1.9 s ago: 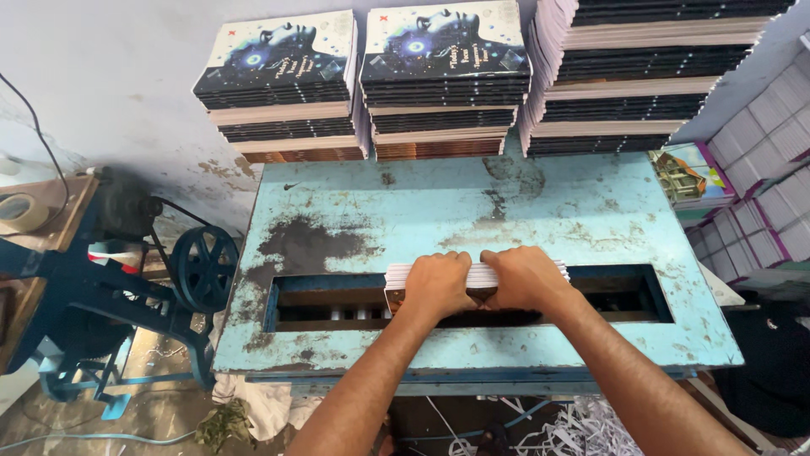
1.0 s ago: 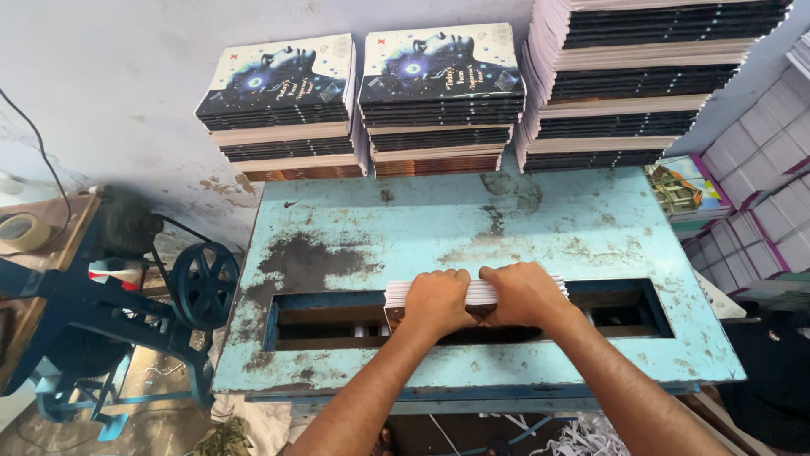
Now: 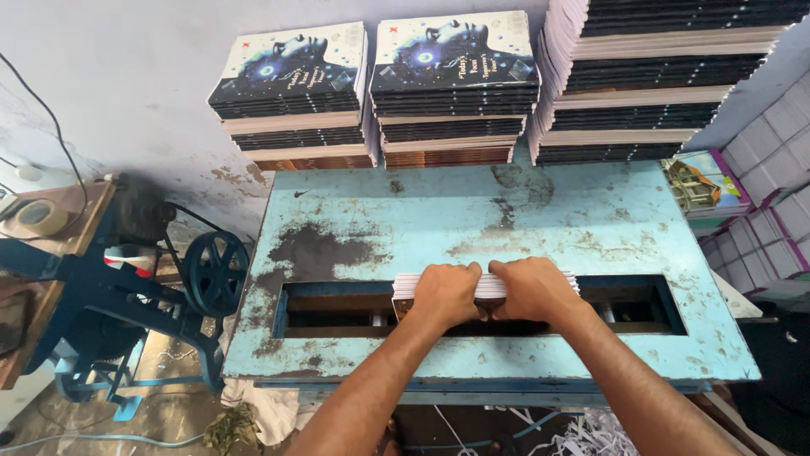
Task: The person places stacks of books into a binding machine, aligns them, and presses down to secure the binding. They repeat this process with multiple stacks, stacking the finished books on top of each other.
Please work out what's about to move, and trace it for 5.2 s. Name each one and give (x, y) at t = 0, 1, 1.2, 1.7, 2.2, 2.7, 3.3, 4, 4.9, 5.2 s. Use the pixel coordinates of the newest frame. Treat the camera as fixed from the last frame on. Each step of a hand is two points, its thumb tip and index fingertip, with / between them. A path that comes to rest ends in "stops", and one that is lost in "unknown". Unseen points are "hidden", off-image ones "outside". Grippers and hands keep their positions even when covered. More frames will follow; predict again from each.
bundle of brown-covered notebooks: (487, 294) (452, 226) (418, 234) (362, 214) (267, 55) (291, 61) (286, 52) stops
bundle of blue-and-white face-cover notebooks: (456, 62) (456, 62) (456, 62) (456, 62) (456, 62) (456, 62) (456, 62) (455, 80) (498, 181) (498, 208)
left hand: (484, 320)/(468, 282) (412, 235)/(404, 219) (367, 225)/(374, 220) (299, 226)/(322, 213) (258, 69)/(265, 72) (290, 58)/(293, 85) (269, 44)/(288, 108) (355, 90)/(374, 120) (411, 215)/(415, 199) (416, 241)/(418, 216)
right hand: (490, 315)/(501, 280) (496, 267)/(498, 244) (467, 235)/(471, 217) (457, 154)/(428, 168) (452, 211)/(437, 212) (472, 195)/(452, 204) (537, 83)/(552, 99) (526, 105)/(520, 123) (558, 234)/(547, 217) (552, 238)/(552, 213)

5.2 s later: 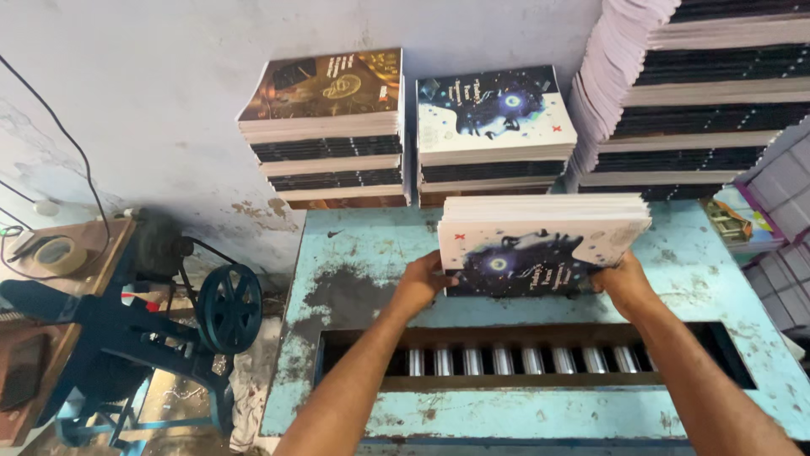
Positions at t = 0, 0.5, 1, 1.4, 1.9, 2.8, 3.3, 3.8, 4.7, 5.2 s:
bundle of blue-and-white face-cover notebooks: (538, 247) (540, 250) (547, 248) (551, 263) (629, 311) (620, 347) (627, 355) (572, 355) (552, 357) (553, 356)
left hand: (455, 283)/(456, 256) (462, 288)/(447, 248) (517, 255)/(529, 191) (514, 249)/(517, 235) (598, 315)/(594, 298) (574, 350)/(577, 333) (585, 356)/(589, 339) (535, 353)/(538, 335) (512, 352)/(515, 331) (510, 355)/(516, 333)
right hand: (593, 278)/(591, 251) (593, 272)/(587, 256) (593, 274)/(589, 256) (603, 291)/(597, 267) (693, 335)/(682, 308) (691, 373)/(676, 328) (685, 373)/(677, 332) (638, 366)/(628, 329) (666, 437)/(680, 454) outside

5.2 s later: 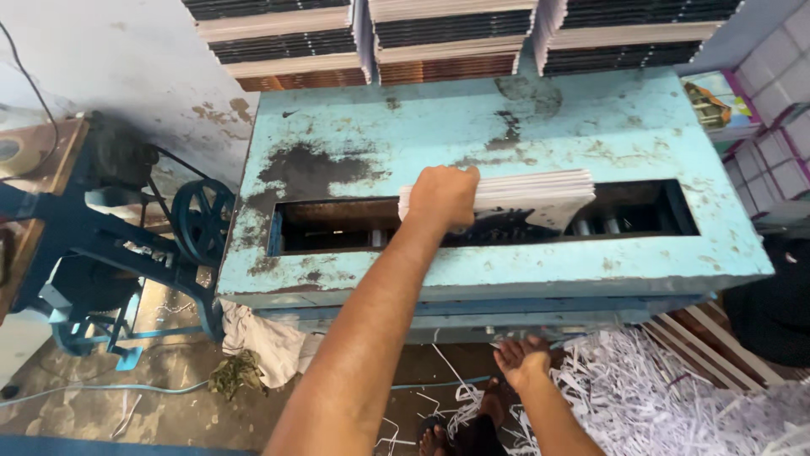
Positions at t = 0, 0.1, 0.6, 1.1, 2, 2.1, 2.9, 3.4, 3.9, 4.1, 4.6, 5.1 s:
right hand: (532, 339)/(518, 338) (526, 340)/(509, 341) (520, 340)/(505, 340) (498, 364)/(491, 366) (506, 217)/(497, 157) (503, 224)/(493, 163) (496, 225)/(484, 175) (499, 222)/(496, 191) stops

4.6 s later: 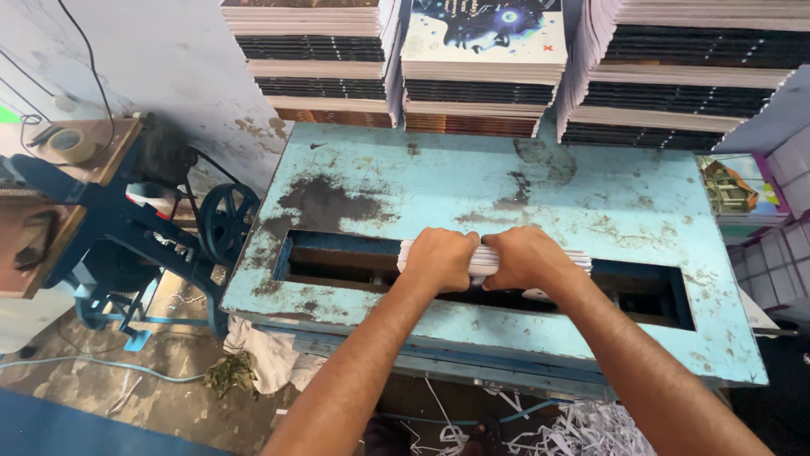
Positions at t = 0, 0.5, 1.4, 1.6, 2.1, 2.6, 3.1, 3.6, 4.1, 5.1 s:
left hand: (464, 270)/(466, 252) (462, 271)/(466, 252) (462, 271)/(465, 253) (462, 271)/(465, 251) (462, 270)/(465, 252) (461, 269)/(465, 252) (462, 269)/(466, 251) (466, 277)/(466, 250) (476, 289)/(466, 250) (477, 288)/(465, 255)

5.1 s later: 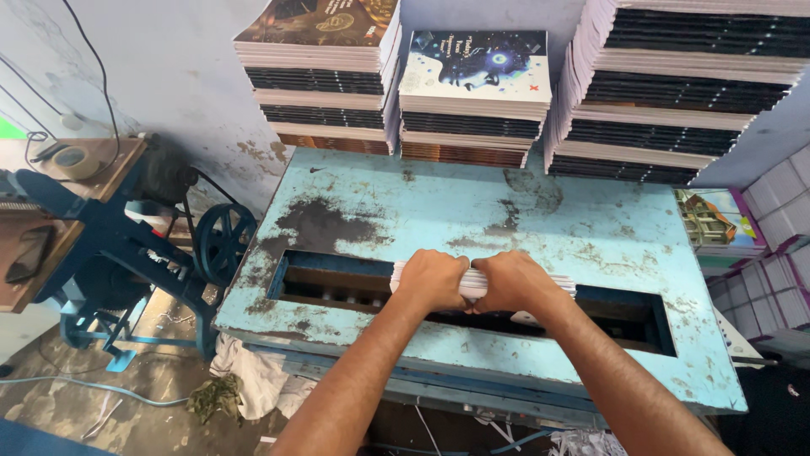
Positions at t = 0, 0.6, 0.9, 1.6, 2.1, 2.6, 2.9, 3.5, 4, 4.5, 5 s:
bundle of blue-and-white face-cover notebooks: (481, 289) (481, 289) (481, 290) (481, 290) (482, 293) (479, 292) (460, 267) (429, 200) (361, 147) outside (326, 6)
left hand: (466, 310)/(455, 277) (466, 310)/(455, 278) (465, 309)/(455, 277) (466, 310)/(455, 277) (466, 310)/(456, 280) (465, 308)/(457, 280) (460, 285)/(443, 256) (388, 186)/(392, 173) (273, 28)/(309, 59) outside/(251, 23) (249, 15)/(253, 20)
right hand: (475, 311)/(485, 279) (475, 312)/(484, 279) (475, 312)/(485, 279) (474, 313)/(483, 280) (472, 313)/(484, 281) (474, 311)/(481, 282) (478, 282)/(494, 219) (452, 272)/(451, 249) (375, 189)/(369, 179) (318, 17)/(327, 16) (315, 17)/(331, 33)

